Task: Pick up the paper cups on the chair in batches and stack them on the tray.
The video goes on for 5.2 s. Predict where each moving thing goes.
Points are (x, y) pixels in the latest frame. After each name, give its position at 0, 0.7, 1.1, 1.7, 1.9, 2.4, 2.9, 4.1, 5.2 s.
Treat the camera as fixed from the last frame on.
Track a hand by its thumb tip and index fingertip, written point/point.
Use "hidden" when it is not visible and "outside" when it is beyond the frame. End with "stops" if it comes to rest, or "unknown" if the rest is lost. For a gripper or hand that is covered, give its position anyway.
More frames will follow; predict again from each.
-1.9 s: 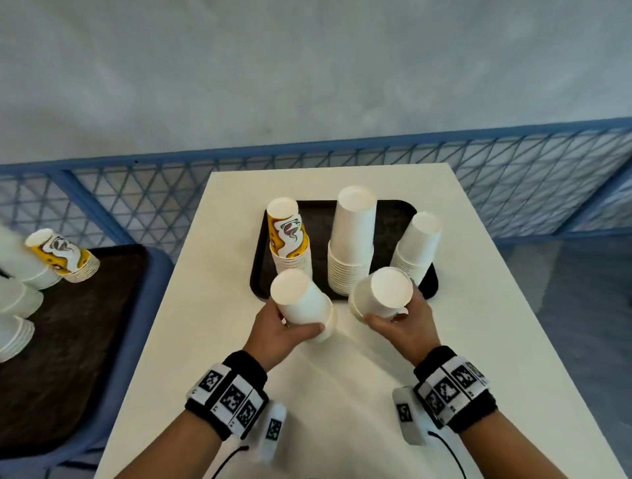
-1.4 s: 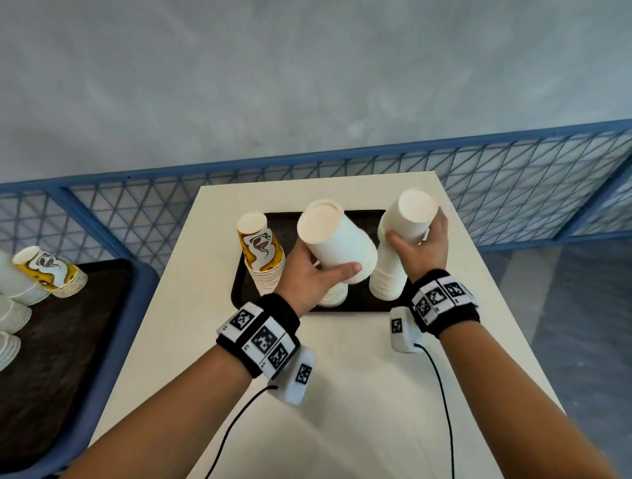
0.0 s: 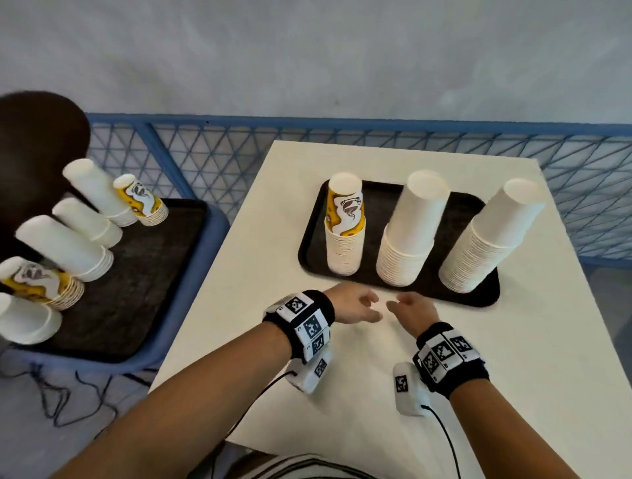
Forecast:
short stack of large white paper cups: (66, 248) (66, 248) (66, 248) (143, 248) (148, 252) (151, 252) (263, 279) (430, 140) hidden
short stack of yellow printed paper cups: (141, 200) (141, 200) (141, 200) (143, 207) (149, 216) (166, 218) (296, 280) (565, 155) (348, 163)
left hand: (385, 314)/(378, 299) (98, 231)/(84, 222) (64, 221)/(37, 212) (119, 226)/(73, 216) (135, 240)/(103, 234) (144, 248)/(124, 240) (260, 305)/(255, 270) (467, 181)/(424, 134) (328, 306)/(326, 300)
right hand: (389, 302)/(397, 297) (184, 246)/(189, 239) (146, 207)/(155, 195) (126, 214)/(143, 196) (137, 228)/(146, 207) (141, 238)/(168, 212) (279, 307)/(303, 262) (512, 186)/(562, 160) (331, 193)/(362, 151)

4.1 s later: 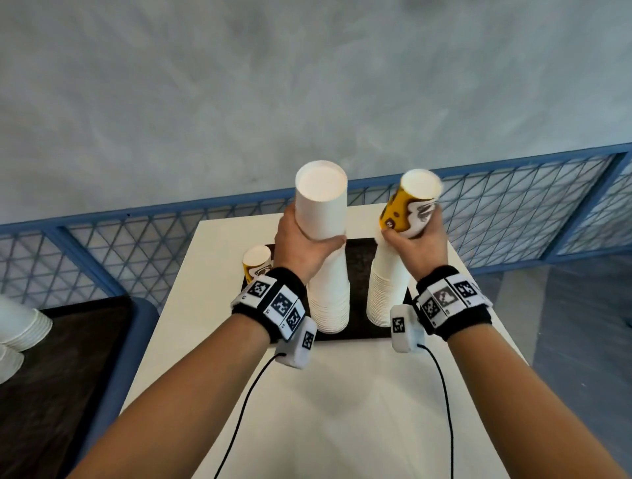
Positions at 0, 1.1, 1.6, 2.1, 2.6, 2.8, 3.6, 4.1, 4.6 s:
short stack of yellow printed paper cups: (411, 204) (252, 239) hidden hidden hidden hidden hidden hidden hidden
short stack of white paper cups: outside outside outside outside outside outside outside (24, 428) (215, 348)
short stack of yellow printed paper cups: outside outside outside outside outside outside outside (111, 382) (288, 325)
left hand: (345, 238)/(306, 206) (261, 377)/(258, 372) unknown
right hand: (382, 234)/(410, 208) (239, 269)/(262, 227) unknown

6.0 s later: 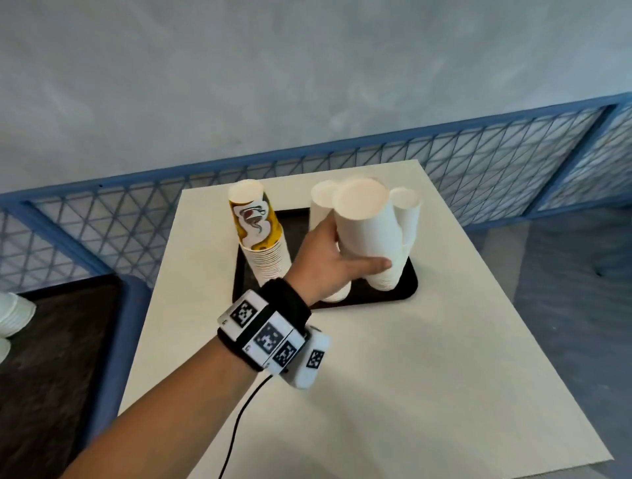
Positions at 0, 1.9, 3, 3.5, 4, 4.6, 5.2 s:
short stack of white paper cups: (3, 350) hidden outside outside (138, 352) (330, 277) (287, 256)
short stack of large white paper cups: (14, 313) (14, 313) outside (15, 312) (206, 329) (456, 276) (326, 141)

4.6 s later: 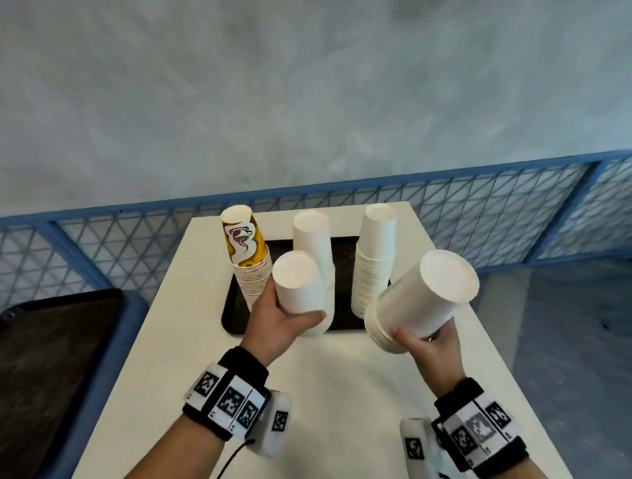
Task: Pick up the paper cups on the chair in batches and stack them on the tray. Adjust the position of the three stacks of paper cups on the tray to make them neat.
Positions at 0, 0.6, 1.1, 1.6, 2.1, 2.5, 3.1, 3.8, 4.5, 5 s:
short stack of white paper cups: (302, 289) (266, 269) (321, 250) hidden hidden hidden hidden hidden hidden hidden
short stack of large white paper cups: (422, 300) (311, 177) hidden hidden hidden hidden hidden hidden hidden hidden
tall stack of yellow printed paper cups: (248, 255) (248, 255) (248, 255) (248, 255) (248, 255) (248, 255) (248, 255) (248, 255) (297, 266) (332, 261)
tall stack of large white paper cups: (314, 247) (314, 247) (314, 247) (314, 247) (314, 247) (314, 247) (311, 244) (300, 214) stops
tall stack of white paper cups: (373, 260) (373, 260) (373, 260) (373, 260) (373, 260) (373, 260) (375, 243) (366, 229) stops
left hand: (327, 315)/(299, 269) (288, 284)/(269, 250) (342, 274)/(316, 230) unknown
right hand: (392, 335)/(407, 298) (293, 215)/(320, 182) (329, 306)/(336, 288) unknown

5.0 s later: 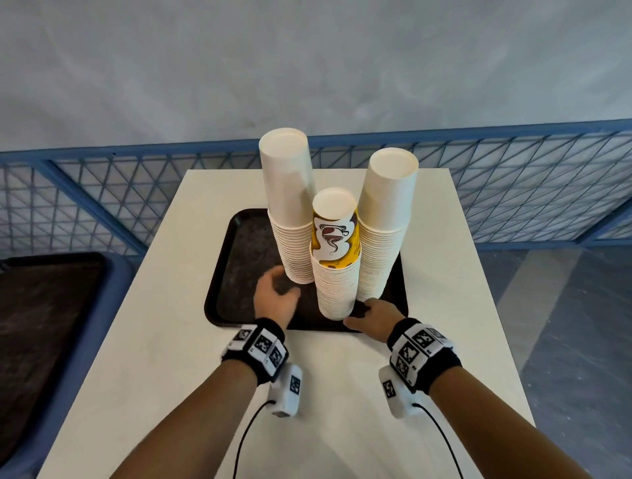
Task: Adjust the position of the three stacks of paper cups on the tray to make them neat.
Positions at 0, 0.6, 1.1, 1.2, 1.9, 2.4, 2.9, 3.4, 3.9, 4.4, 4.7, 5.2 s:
tall stack of yellow printed paper cups: (336, 255) (325, 247) (311, 229) (311, 229) (313, 224) (312, 189) (315, 174) (314, 176) (318, 176) (323, 174) (325, 174) (319, 175)
tall stack of large white paper cups: (290, 206) (286, 200) (217, 209) (218, 210) (212, 204) (212, 204) (212, 204) (212, 204) (212, 204) (218, 189) (219, 170) (229, 158)
tall stack of white paper cups: (383, 224) (383, 224) (383, 224) (383, 224) (382, 222) (381, 181) (390, 162) (391, 155) stops
left hand: (297, 288)/(281, 264) (310, 238)/(277, 215) (253, 253)/(215, 230) (256, 258)/(222, 241) (334, 260)/(300, 232) (330, 221)/(302, 199) (331, 207)/(306, 186) (330, 211)/(307, 190) (297, 274)/(283, 275) (262, 246)/(224, 232) (259, 229)/(224, 214) (260, 219)/(228, 200)
right hand: (341, 322)/(357, 309) (309, 297)/(338, 275) (308, 281)/(326, 269) (320, 291)/(336, 285) (354, 275)/(381, 251) (358, 235)/(381, 214) (365, 218)/(389, 198) (368, 216)/(393, 197) (346, 251)/(358, 250) (311, 218)/(338, 192) (308, 218)/(333, 195) (306, 221)/(328, 195)

